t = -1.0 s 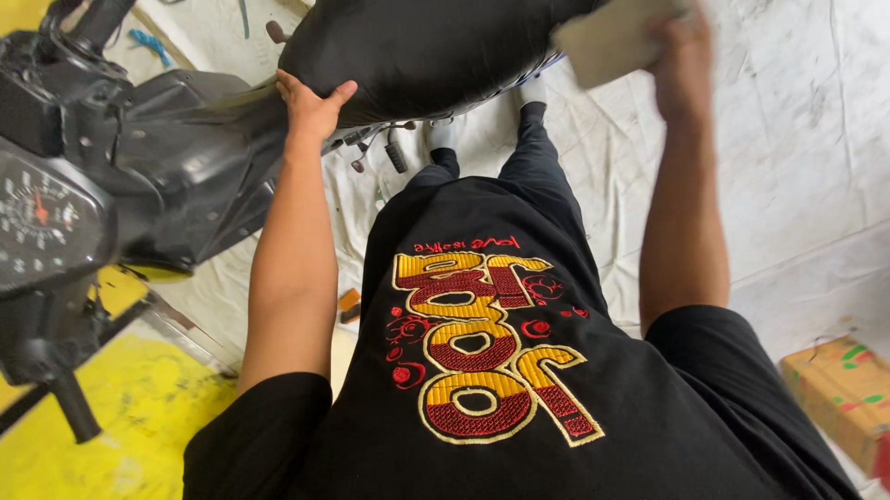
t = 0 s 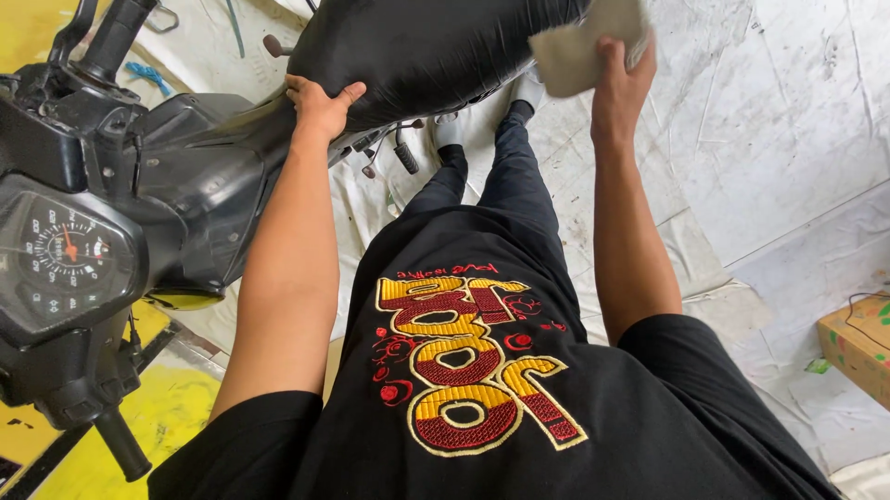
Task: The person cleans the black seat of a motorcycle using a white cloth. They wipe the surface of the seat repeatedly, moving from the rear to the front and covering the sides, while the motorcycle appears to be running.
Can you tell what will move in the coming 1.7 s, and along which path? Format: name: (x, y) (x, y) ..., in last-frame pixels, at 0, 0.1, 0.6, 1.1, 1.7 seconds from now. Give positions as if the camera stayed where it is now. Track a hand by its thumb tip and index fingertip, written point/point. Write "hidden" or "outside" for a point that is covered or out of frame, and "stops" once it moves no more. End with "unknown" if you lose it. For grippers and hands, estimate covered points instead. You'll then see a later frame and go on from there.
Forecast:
white cloth: (584, 50) (570, 32) (433, 138) (393, 139) (708, 9)
right hand: (601, 42)/(610, 26) (565, 40)/(597, 12) (437, 152)/(441, 134) (408, 127)/(402, 126) outside

